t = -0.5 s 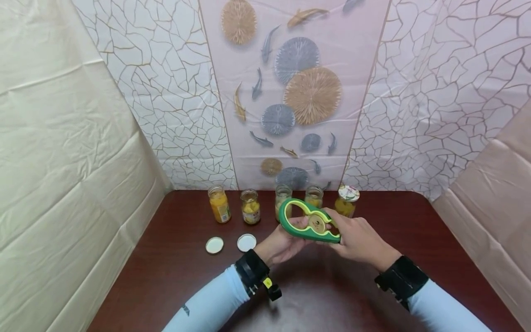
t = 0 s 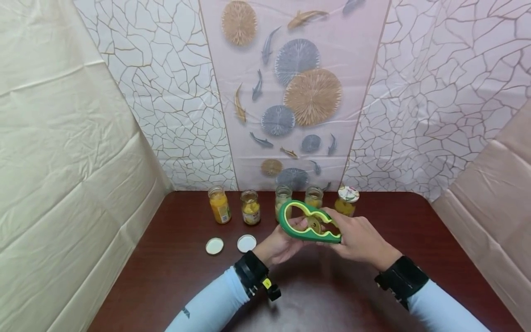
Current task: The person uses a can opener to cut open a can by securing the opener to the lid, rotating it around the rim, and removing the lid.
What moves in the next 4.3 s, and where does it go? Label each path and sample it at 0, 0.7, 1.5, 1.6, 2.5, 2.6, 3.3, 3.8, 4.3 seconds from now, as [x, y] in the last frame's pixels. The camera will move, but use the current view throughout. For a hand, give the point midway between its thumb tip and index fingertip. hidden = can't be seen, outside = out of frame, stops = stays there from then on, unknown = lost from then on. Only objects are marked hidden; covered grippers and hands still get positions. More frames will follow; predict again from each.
green and yellow jar opener: [309, 222] [356, 194] [358, 197] [358, 197] [354, 202] [355, 202] [352, 202] [356, 198] [371, 203]
gold jar lid with white underside: [314, 226] [292, 229] [315, 252] [316, 255] [318, 244] [317, 242] [317, 242] [313, 242] [309, 239]
left hand: [318, 220] [298, 221] [326, 255] [326, 257] [324, 245] [324, 243] [323, 244] [318, 239] [301, 253]
right hand: [325, 227] [365, 202] [367, 205] [368, 204] [364, 209] [364, 209] [361, 209] [366, 206] [380, 211]

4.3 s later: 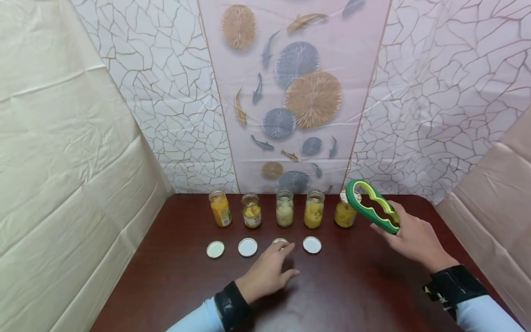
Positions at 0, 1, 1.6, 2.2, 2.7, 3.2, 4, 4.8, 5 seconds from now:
green and yellow jar opener: [373, 207] [371, 202] [373, 205] [378, 201] [376, 204] [344, 225] [331, 233] [327, 232] [327, 232]
white patterned jar lid: [350, 196] [350, 196] [350, 196] [353, 205] [342, 234] [340, 233] [337, 233] stops
wide glass jar of yellow fruit: [346, 213] [346, 213] [348, 208] [350, 217] [337, 248] [332, 247] [328, 248] stops
left hand: [302, 257] [349, 219] [356, 207] [359, 216] [347, 246] [344, 243] [341, 244] stops
right hand: [383, 214] [382, 210] [383, 212] [388, 210] [386, 213] [358, 229] [350, 233] [346, 236] [346, 236]

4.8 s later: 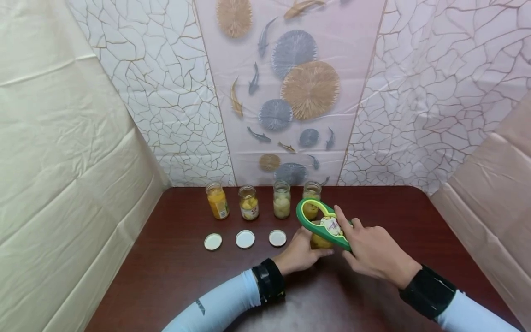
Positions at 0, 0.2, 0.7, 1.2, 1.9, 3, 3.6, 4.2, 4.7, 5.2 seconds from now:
green and yellow jar opener: [324, 224] [323, 224] [319, 227] [320, 227] [332, 219] [369, 201] [367, 205] [366, 210] [365, 209] [361, 211]
white patterned jar lid: [331, 226] [331, 226] [326, 229] [328, 227] [338, 219] [374, 203] [371, 208] [370, 212] [369, 211] [364, 212]
wide glass jar of yellow fruit: [321, 241] [321, 241] [318, 243] [320, 244] [321, 237] [327, 225] [338, 210] [338, 201] stops
left hand: [336, 236] [335, 237] [336, 235] [340, 241] [336, 238] [340, 223] [348, 205] [347, 201] [345, 209] [318, 239]
right hand: [343, 227] [343, 228] [340, 227] [343, 223] [353, 218] [387, 204] [382, 208] [383, 213] [381, 213] [377, 213]

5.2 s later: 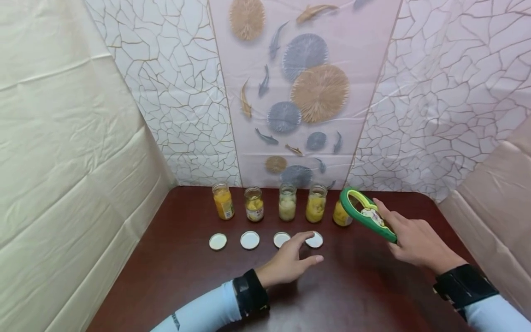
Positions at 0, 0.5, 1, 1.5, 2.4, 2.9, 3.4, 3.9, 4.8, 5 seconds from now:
green and yellow jar opener: [368, 216] [352, 220] [336, 228] [341, 222] [408, 204] [410, 203] [410, 204] [407, 206] [409, 215] [407, 212]
white patterned jar lid: [372, 217] [357, 221] [344, 230] [335, 237] [317, 238] [344, 244] [351, 246] [351, 245] stops
left hand: [323, 242] [334, 230] [349, 219] [344, 228] [327, 237] [353, 246] [360, 249] [359, 246] [306, 247] [301, 242]
right hand: [384, 219] [369, 222] [354, 228] [363, 221] [423, 209] [423, 207] [422, 208] [421, 210] [423, 219] [418, 216]

